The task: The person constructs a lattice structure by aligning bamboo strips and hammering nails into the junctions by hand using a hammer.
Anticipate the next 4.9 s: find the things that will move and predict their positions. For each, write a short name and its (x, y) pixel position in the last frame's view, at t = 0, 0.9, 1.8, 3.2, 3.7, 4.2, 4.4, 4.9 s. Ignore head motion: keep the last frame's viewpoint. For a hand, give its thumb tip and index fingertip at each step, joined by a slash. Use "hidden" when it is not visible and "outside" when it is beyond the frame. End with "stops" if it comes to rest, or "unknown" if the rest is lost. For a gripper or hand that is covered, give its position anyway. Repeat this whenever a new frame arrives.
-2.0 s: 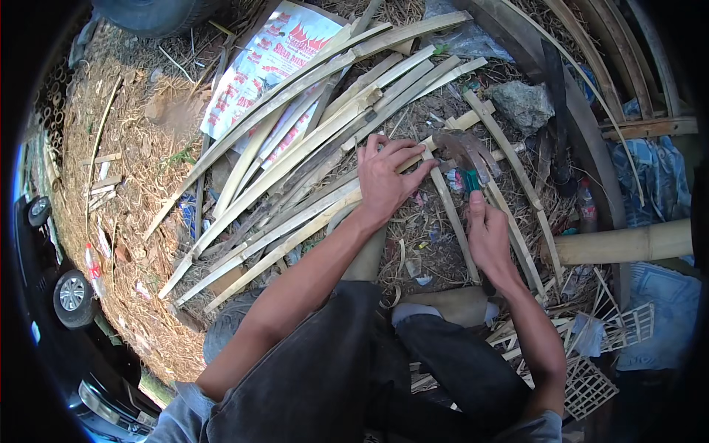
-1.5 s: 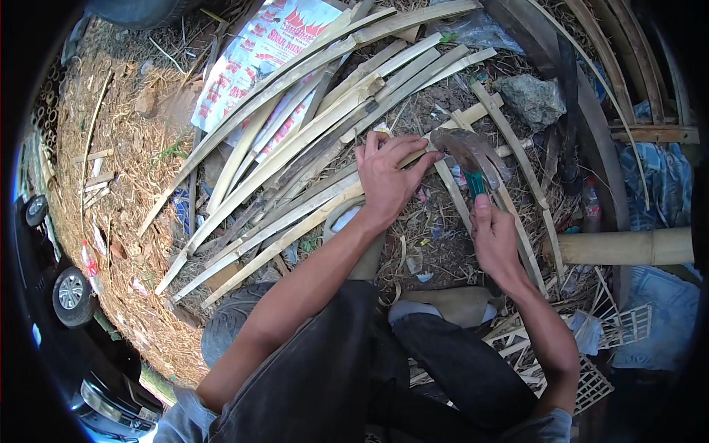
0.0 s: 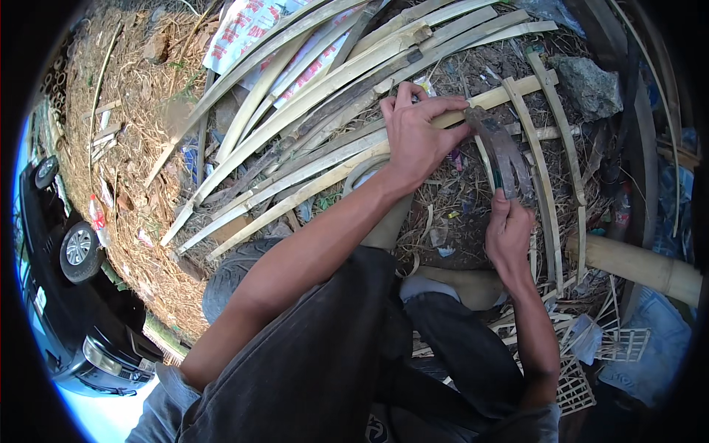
claw hammer with green and black handle: (502, 181) (534, 191) (582, 224) (564, 263) (549, 306) (510, 307) (539, 306) (539, 306)
bamboo frame of a long strip with two curved ribs: (490, 100) (494, 100) (501, 112) (534, 143) (551, 152) (553, 151) (557, 156) (553, 157)
short curved bamboo strip: (489, 172) (498, 177) (509, 208) (521, 226) (531, 246) (531, 241) (537, 241) (534, 236)
left hand: (478, 136)/(464, 108) (482, 134)/(464, 110) (488, 139)/(464, 118) (520, 161)/(510, 146) (535, 170)/(524, 155) (535, 171)/(521, 152) (540, 173)/(525, 155) (545, 173)/(525, 158)
right hand: (499, 206)/(494, 207) (532, 204)/(508, 222) (545, 215)/(555, 230) (527, 235)/(536, 227) (518, 273)/(511, 287) (497, 258)/(503, 244) (507, 205)/(520, 193) (501, 181)/(506, 169)

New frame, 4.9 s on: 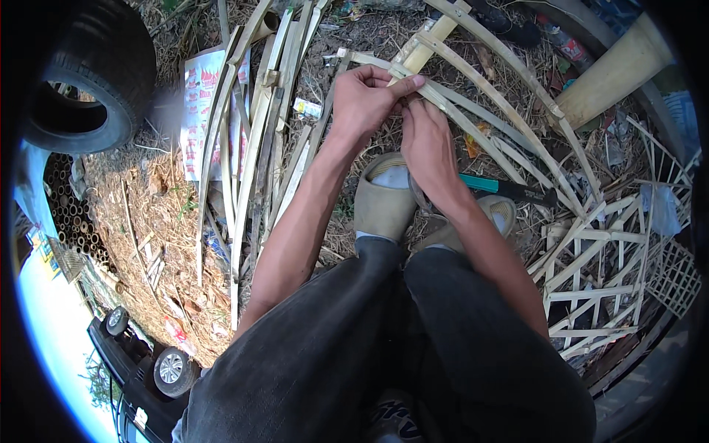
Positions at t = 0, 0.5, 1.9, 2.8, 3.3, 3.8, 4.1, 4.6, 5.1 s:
claw hammer with green and black handle: (481, 184) (481, 184) (487, 172) (484, 154) (468, 130) (498, 142) (506, 145) (491, 162) (480, 179)
bamboo frame of a long strip with two curved ribs: (415, 61) (425, 58) (414, 62) (404, 58) (397, 53) (405, 54) (410, 50) (399, 60) (384, 61)
short curved bamboo strip: (476, 135) (478, 126) (479, 137) (471, 138) (449, 134) (473, 137) (482, 143) (468, 139) (468, 162)
left hand: (419, 79)/(398, 84) (430, 80)/(392, 79) (418, 92)/(397, 67) (399, 86)/(386, 58) (379, 71)/(360, 41) (413, 86)/(390, 57) (425, 91)/(407, 58) (401, 85)/(395, 74) (382, 106)/(378, 96)
right hand: (404, 118)/(404, 106) (466, 132)/(478, 115) (506, 177)/(509, 177) (494, 180)/(497, 166) (468, 157)/(481, 157) (504, 169)/(505, 163) (508, 173)/(514, 170) (500, 187)/(503, 177) (492, 200)/(497, 188)

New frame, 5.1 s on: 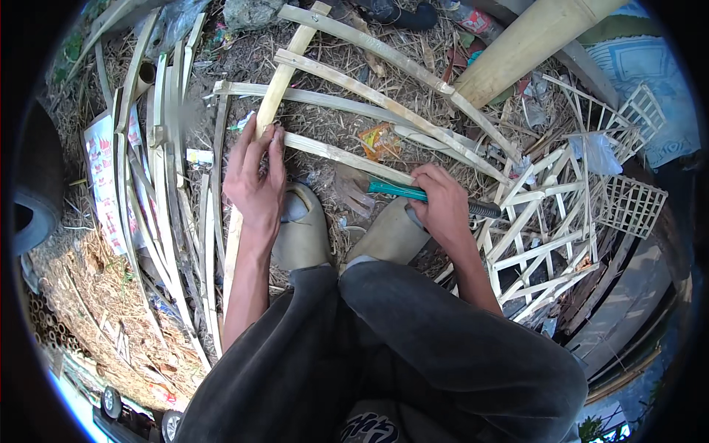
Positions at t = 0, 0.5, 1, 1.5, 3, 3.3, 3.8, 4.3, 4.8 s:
claw hammer with green and black handle: (395, 190) (409, 189) (412, 185) (415, 184) (443, 158) (437, 170) (437, 163) (437, 163) (442, 152)
bamboo frame of a long strip with two curved ribs: (277, 85) (296, 85) (294, 87) (296, 89) (308, 84) (303, 87) (305, 82) (301, 82) (299, 80)
short curved bamboo strip: (382, 171) (380, 167) (383, 161) (388, 165) (396, 157) (395, 164) (397, 159) (398, 160) (401, 151)
left hand: (282, 135)/(276, 124) (290, 134)/(284, 128) (295, 123)/(287, 115) (302, 129)/(288, 118) (314, 128)/(302, 107) (300, 128)/(296, 113) (294, 112)/(293, 102) (300, 110)/(290, 103) (303, 97)/(292, 95)
right hand: (416, 199)/(419, 186) (422, 198)/(425, 185) (426, 194)/(429, 182) (428, 193)/(429, 182) (436, 173)/(463, 177) (436, 184)/(445, 191) (435, 177)/(445, 185) (428, 178)/(449, 184) (431, 176)/(453, 177)

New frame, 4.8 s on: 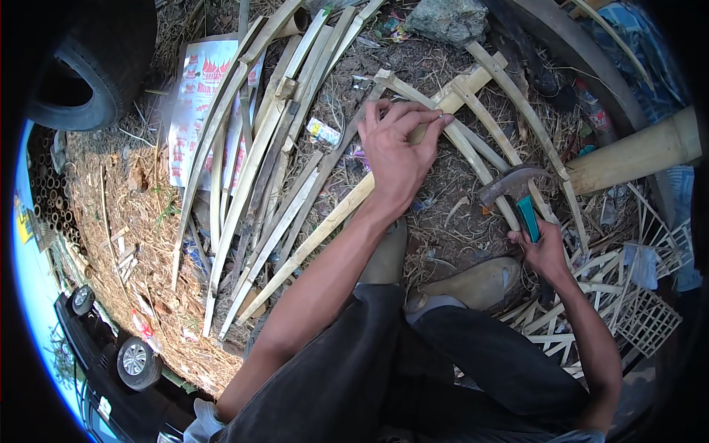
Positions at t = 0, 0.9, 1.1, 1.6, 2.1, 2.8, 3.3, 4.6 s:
claw hammer with green and black handle: (528, 217) (532, 272) (530, 272) (530, 287) (545, 321) (532, 273) (512, 250) (509, 252)
bamboo frame of a long strip with two curved ribs: (446, 104) (361, 135) (367, 170) (409, 156) (434, 182) (411, 161) (416, 164) (413, 155)
short curved bamboo strip: (505, 207) (500, 251) (499, 260) (506, 283) (509, 299) (505, 259) (489, 240) (485, 246)
left hand: (444, 122)/(434, 115) (349, 162)/(341, 179) (339, 191)/(331, 209) (383, 169)/(368, 190) (407, 195)/(389, 221) (391, 185)/(372, 194) (406, 179)/(382, 181) (423, 170)/(415, 141)
right hand: (512, 235)/(530, 244) (510, 294)/(527, 301) (507, 294)/(527, 301) (517, 310)/(534, 308) (550, 340)/(551, 331) (515, 300)/(530, 301) (496, 274)/(512, 275) (494, 273)/(509, 276)

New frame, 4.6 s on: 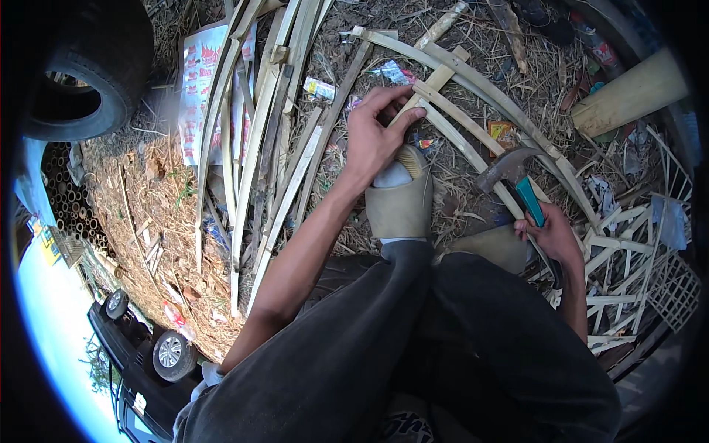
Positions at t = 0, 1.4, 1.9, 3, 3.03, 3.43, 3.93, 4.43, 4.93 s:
claw hammer with green and black handle: (530, 200) (505, 167) (515, 165) (530, 183) (524, 182) (545, 175) (507, 161) (536, 180) (568, 291)
bamboo frame of a long strip with two curved ribs: (414, 102) (416, 112) (411, 107) (434, 63) (431, 59) (462, 53) (445, 44) stops
short curved bamboo strip: (502, 192) (483, 180) (491, 183) (492, 188) (485, 185) (514, 180) (478, 177) (488, 170) (521, 135)
left hand: (425, 113)/(414, 87) (441, 144)/(410, 103) (415, 131)/(399, 125) (394, 122)/(384, 130) (390, 124)/(380, 133) (403, 94)/(389, 123) (416, 113)/(398, 81) (475, 152)/(469, 146) (505, 108)/(493, 108)
right hand: (515, 224)/(531, 227) (484, 189)/(503, 192) (498, 187)/(504, 192) (510, 197)/(523, 205) (506, 200)/(519, 207) (521, 184)/(534, 191) (482, 177)/(491, 186) (511, 188)/(518, 195) (538, 285)/(551, 293)

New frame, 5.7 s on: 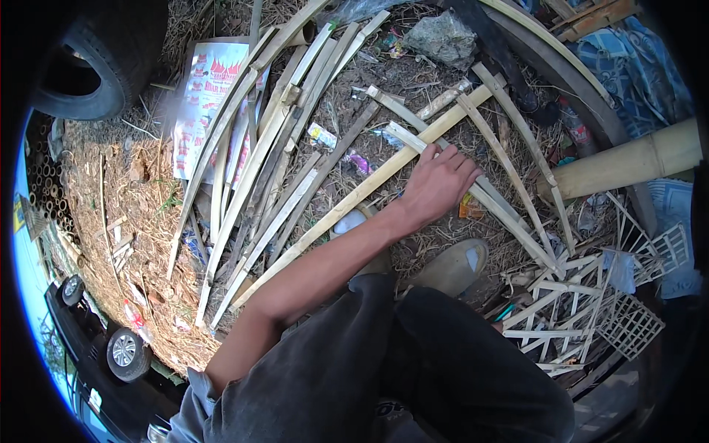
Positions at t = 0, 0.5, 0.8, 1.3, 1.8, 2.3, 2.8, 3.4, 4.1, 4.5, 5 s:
claw hammer with green and black handle: (505, 313) (509, 316) (512, 317) (517, 320) (510, 294) (497, 256) (474, 201) (486, 199) (477, 228) (483, 226) (491, 227)
bamboo frame of a long strip with two curved ribs: (442, 125) (442, 125) (442, 125) (449, 116) (453, 136) (429, 168) (444, 149) (427, 160) (441, 156) (449, 151) (451, 149)
short curved bamboo strip: (491, 204) (497, 214) (492, 203) (469, 174) (483, 221) (458, 241) (458, 209) (474, 208) (468, 228) stops
left hand: (476, 174)/(467, 173) (489, 189)/(479, 186) (475, 191)/(459, 171) (422, 155)/(433, 146) (437, 183)/(438, 178) (436, 207)/(436, 200) (436, 190)/(450, 165) (398, 179)/(390, 151) (411, 178)/(408, 148) (432, 158)/(422, 137) (461, 153)/(448, 143)
right hand: (483, 314)/(493, 322) (480, 343)/(490, 350) (471, 337)/(481, 343) (496, 310)/(505, 315) (505, 352)/(513, 352) (522, 349)/(516, 357) (455, 207)/(473, 214) (471, 212)/(486, 222) (463, 233)/(477, 244) (466, 235)/(482, 245) (466, 237)/(484, 245)

